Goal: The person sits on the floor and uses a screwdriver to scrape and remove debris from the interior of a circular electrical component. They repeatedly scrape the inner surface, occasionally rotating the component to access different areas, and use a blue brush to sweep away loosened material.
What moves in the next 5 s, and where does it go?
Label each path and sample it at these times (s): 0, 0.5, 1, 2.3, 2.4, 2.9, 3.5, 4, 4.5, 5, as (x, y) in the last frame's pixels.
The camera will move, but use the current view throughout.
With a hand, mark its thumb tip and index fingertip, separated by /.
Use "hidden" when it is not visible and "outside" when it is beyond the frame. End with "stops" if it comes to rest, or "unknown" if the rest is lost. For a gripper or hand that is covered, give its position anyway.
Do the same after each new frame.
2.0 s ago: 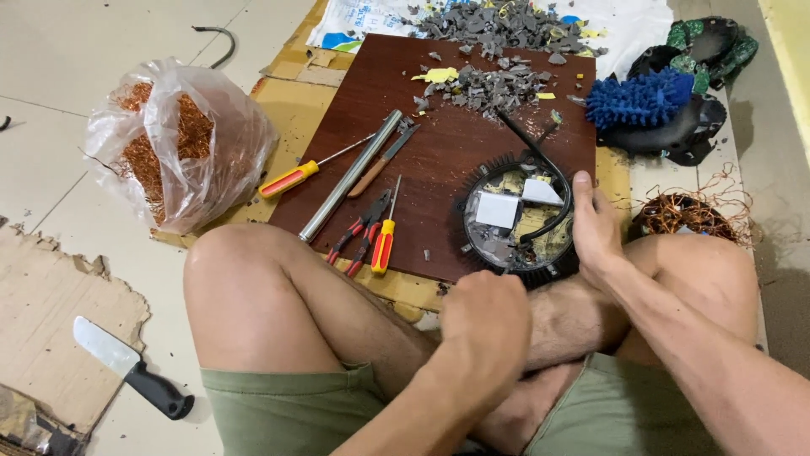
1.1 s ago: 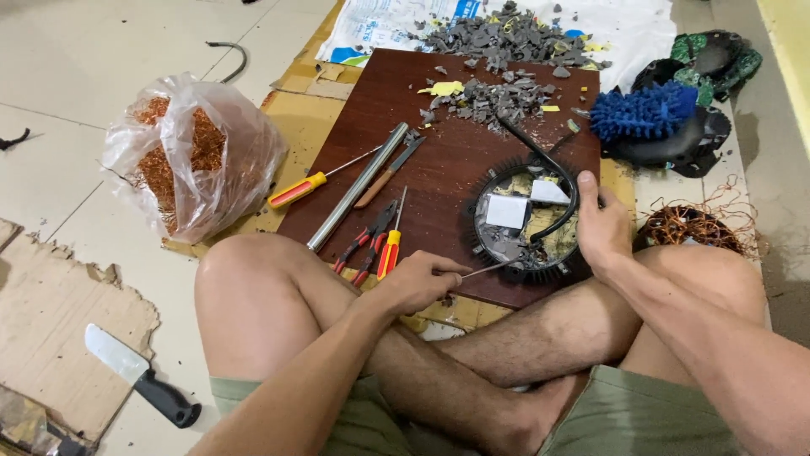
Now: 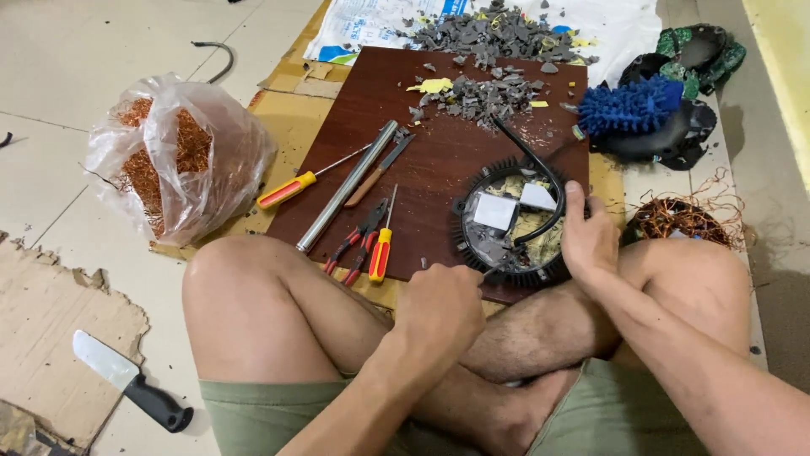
long screwdriver with dark handle: (482, 276) (484, 275) hidden (443, 258) (442, 259) (440, 265) (441, 264) (443, 264) (458, 269) (473, 273)
left hand: (469, 293)/(466, 300) (460, 298)/(465, 303) (482, 273)/(482, 278) (436, 269)/(449, 263) (432, 270)/(445, 260) (430, 270)/(440, 259) (482, 293)/(481, 295) (433, 271)/(444, 266) (451, 273)/(449, 276) (463, 286)/(472, 276)
right hand: (570, 182)/(586, 201) (574, 183)/(589, 201) (573, 181)/(587, 201) (541, 189)/(563, 199) (539, 190)/(562, 200) (529, 189)/(552, 197) (532, 201)/(559, 214) (531, 197)/(554, 208) (532, 197)/(556, 211) (541, 194)/(557, 217)

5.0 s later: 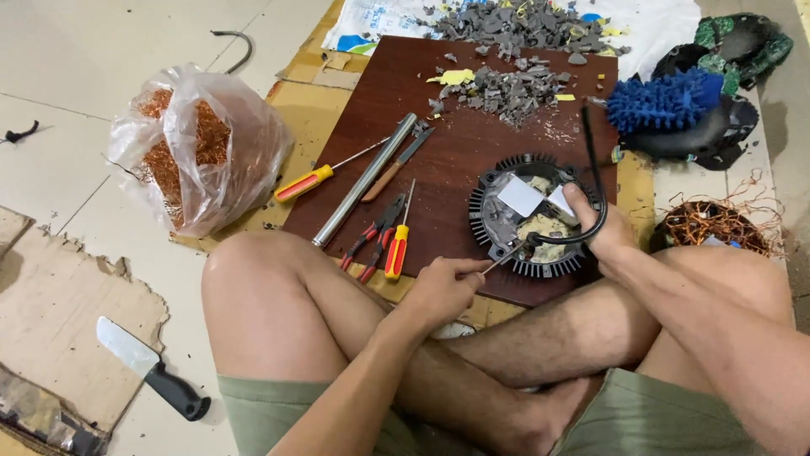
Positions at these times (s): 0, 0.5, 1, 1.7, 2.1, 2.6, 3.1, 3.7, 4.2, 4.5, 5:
round black finned motor housing with cable: (532, 217) (526, 223) (519, 231) (524, 227) (521, 234) (524, 237) (524, 236) (522, 228) (525, 230) (527, 234) (532, 232)
long screwdriver with dark handle: (487, 269) (453, 268) (468, 265) (486, 266) (454, 272) (446, 257) (430, 260) (488, 267) (464, 256) (454, 255) (439, 254)
left hand: (478, 281)/(487, 271) (435, 288)/(453, 277) (453, 295)/(455, 286) (474, 292)/(483, 275) (437, 298)/(445, 294) (438, 258)/(442, 255) (417, 264)/(426, 258) (483, 278)/(494, 267) (450, 289)/(442, 286) (453, 258)/(440, 250) (426, 266)/(430, 275)
right hand: (559, 188)/(574, 211) (584, 184)/(563, 196) (567, 177)/(569, 196) (570, 180)/(574, 200) (570, 181)/(578, 199) (567, 189)/(573, 204) (563, 185)/(579, 200) (566, 180)/(580, 197) (576, 183)/(584, 202) (571, 187)/(581, 202) (573, 184)/(587, 199)

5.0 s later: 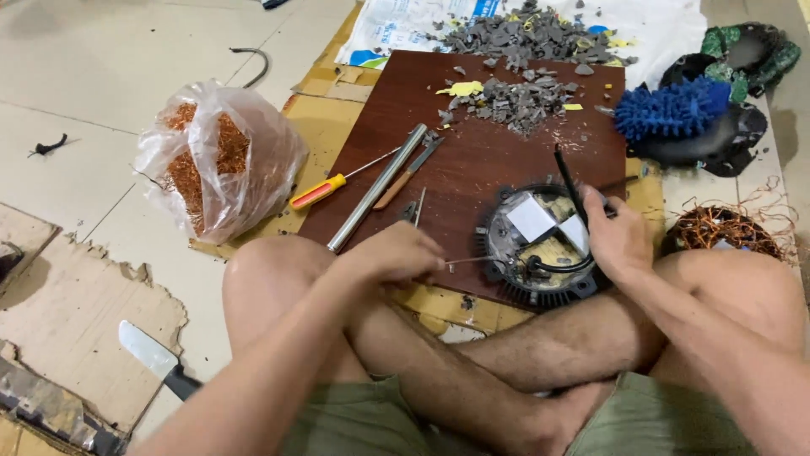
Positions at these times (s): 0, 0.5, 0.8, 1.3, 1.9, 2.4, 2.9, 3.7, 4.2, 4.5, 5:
long screwdriver with dark handle: (449, 262) (452, 263) (437, 269) (467, 277) (460, 262) (455, 250) (433, 257) (461, 266) (450, 250) (447, 254) (455, 266)
left hand: (436, 274)/(441, 283) (436, 274)/(444, 270) (423, 271)/(432, 270) (455, 285)/(463, 285) (479, 270)/(475, 269) (435, 250)/(433, 254) (423, 263)/(433, 262) (454, 280)/(458, 270) (445, 265)/(444, 256) (444, 271)/(444, 259) (453, 286)/(459, 265)
right hand: (582, 192)/(597, 208) (580, 198)/(590, 214) (577, 198)/(588, 214) (581, 189)/(595, 208) (578, 194)/(588, 210) (575, 194)/(584, 208) (579, 190)/(600, 206) (594, 201)/(614, 184) (498, 231)/(501, 209) (504, 175)/(517, 169) (564, 244)/(597, 243)

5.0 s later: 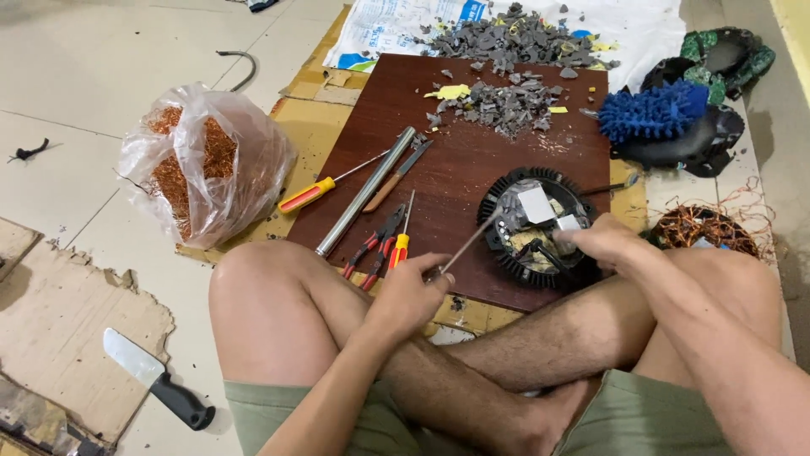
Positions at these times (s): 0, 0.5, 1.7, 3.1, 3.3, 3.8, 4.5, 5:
round black finned motor housing with cable: (538, 228) (540, 202) (548, 232) (540, 231) (548, 230) (547, 235) (548, 230) (546, 228)
long screwdriver with dark handle: (451, 262) (459, 267) (511, 298) hidden hidden (522, 289) (534, 279) hidden
left hand: (450, 282)/(454, 262) (454, 289)/(462, 268) (498, 323)/(507, 299) (573, 309)/(571, 307) (533, 309)/(529, 295) (498, 316)/(512, 295) (518, 303)/(529, 300) (551, 269)/(545, 275)
right hand: (557, 242)/(588, 240) (597, 199)/(616, 196) (595, 234)/(612, 209) (590, 232)/(608, 205) (595, 233)/(614, 206) (591, 239)/(621, 206) (591, 225)/(613, 201) (594, 228)/(614, 202)

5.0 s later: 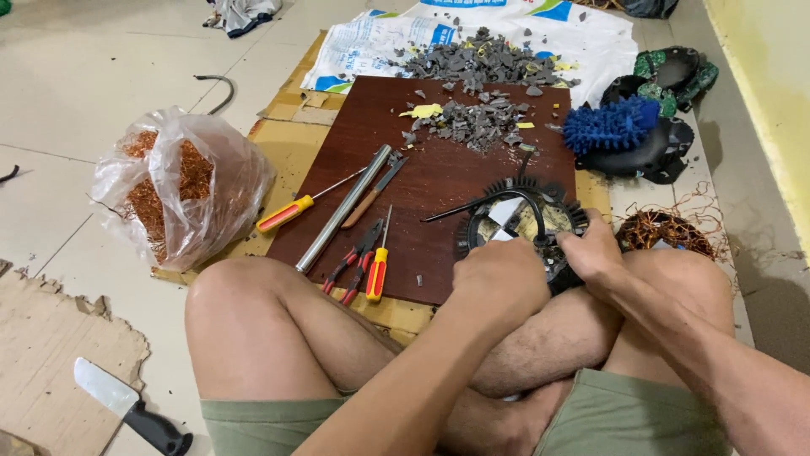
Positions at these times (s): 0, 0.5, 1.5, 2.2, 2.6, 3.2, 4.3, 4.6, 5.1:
left hand: (521, 274)/(517, 280) (512, 324)/(507, 281) (480, 300)/(491, 299) (482, 307)/(494, 302) (494, 312)/(499, 287) (524, 299)/(524, 300) (483, 303)/(492, 291) (477, 307)/(488, 291) (483, 312)/(488, 308)

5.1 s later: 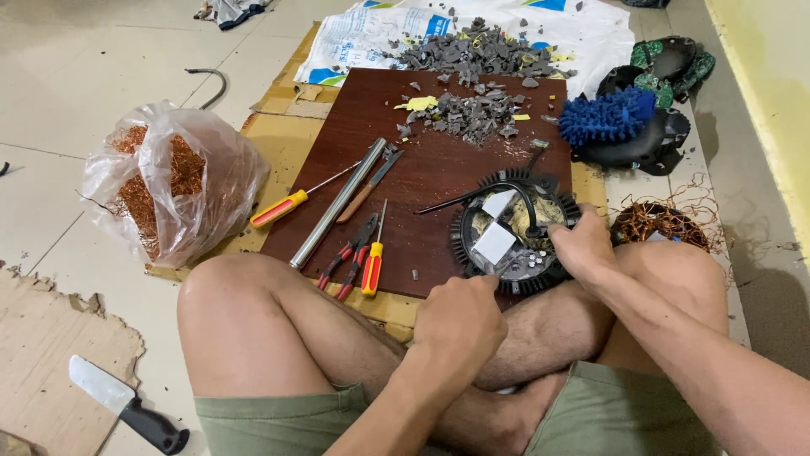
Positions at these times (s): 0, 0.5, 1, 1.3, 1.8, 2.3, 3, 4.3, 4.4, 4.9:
long screwdriver with dark handle: (495, 276) hidden hidden hidden hidden (519, 287) (522, 285) hidden hidden hidden
left hand: (479, 310)/(485, 306) (503, 306)/(497, 314) (526, 281)/(527, 285) (499, 304)/(502, 313) (503, 278)/(499, 283) (506, 328)/(508, 317) (509, 318)/(525, 325) (490, 315)/(503, 279) (490, 319)/(504, 280) (498, 314)/(491, 316)
right hand: (554, 233)/(581, 207) (555, 230)/(581, 210) (565, 232)/(580, 215) (561, 232)/(581, 210) (561, 234)/(570, 221) (560, 235)/(572, 210) (562, 236)/(580, 206) (566, 230)/(569, 213) (565, 231)/(569, 212) (555, 238)/(557, 243)

